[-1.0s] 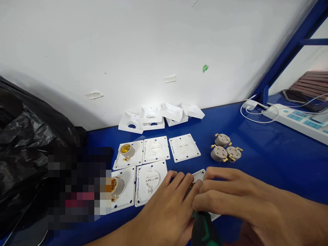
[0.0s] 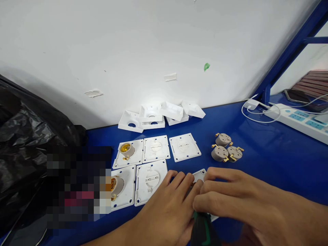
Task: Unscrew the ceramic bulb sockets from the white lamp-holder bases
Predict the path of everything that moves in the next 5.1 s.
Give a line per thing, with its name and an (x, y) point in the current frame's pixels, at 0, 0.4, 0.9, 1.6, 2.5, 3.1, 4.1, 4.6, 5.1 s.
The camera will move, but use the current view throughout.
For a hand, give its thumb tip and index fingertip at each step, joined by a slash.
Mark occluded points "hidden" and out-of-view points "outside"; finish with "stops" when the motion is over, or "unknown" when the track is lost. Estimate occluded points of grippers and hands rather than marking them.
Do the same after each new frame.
green and black screwdriver: (203, 231) (202, 230) (200, 229) (198, 227) (198, 227) (198, 230) (203, 223) (203, 222) (204, 218)
left hand: (201, 212)/(201, 195) (202, 210)/(201, 193) (192, 206)/(199, 197) (188, 207)/(201, 194) (190, 206)/(201, 193) (193, 210)/(199, 195) unknown
right hand: (200, 231)/(207, 229) (199, 223)/(207, 227) (195, 222)/(205, 228) (194, 219)/(206, 223) (191, 225)/(205, 227) (193, 222)/(202, 230) (201, 236)/(182, 208) (203, 240)/(189, 226) (201, 232)/(195, 213)

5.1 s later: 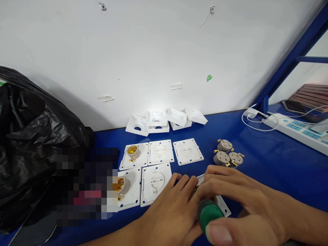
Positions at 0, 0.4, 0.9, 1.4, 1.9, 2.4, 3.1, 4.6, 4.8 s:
green and black screwdriver: (209, 214) (210, 217) (211, 221) (210, 223) (209, 221) (208, 217) (209, 214) (214, 219) (214, 217)
left hand: (208, 220)/(206, 202) (203, 211)/(199, 207) (207, 217)/(204, 197) (210, 215)/(204, 196) (211, 215)/(203, 196) (210, 215)/(203, 198) (209, 213)/(204, 194) (206, 209)/(205, 195) (205, 208)/(205, 196)
right hand: (208, 224)/(200, 211) (206, 225)/(198, 214) (205, 235)/(196, 212) (202, 219)/(209, 221) (210, 208)/(216, 219) (213, 213)/(210, 220) (206, 202)/(190, 194) (218, 228)/(209, 225) (211, 227)/(200, 207)

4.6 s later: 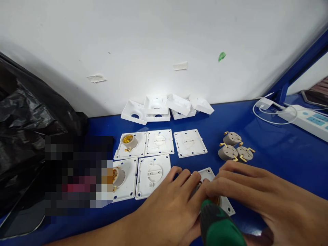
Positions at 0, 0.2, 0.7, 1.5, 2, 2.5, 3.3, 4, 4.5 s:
green and black screwdriver: (217, 223) (219, 224) (221, 223) (221, 223) hidden hidden (252, 190) (246, 184) hidden
left hand: (206, 207)/(206, 192) (206, 206)/(206, 193) (206, 204)/(209, 189) (211, 209)/(209, 188) (216, 212)/(211, 195) (212, 208)/(209, 185) stops
right hand: (222, 234)/(211, 231) (215, 235)/(202, 210) (216, 221)/(203, 204) (218, 231)/(204, 210) unknown

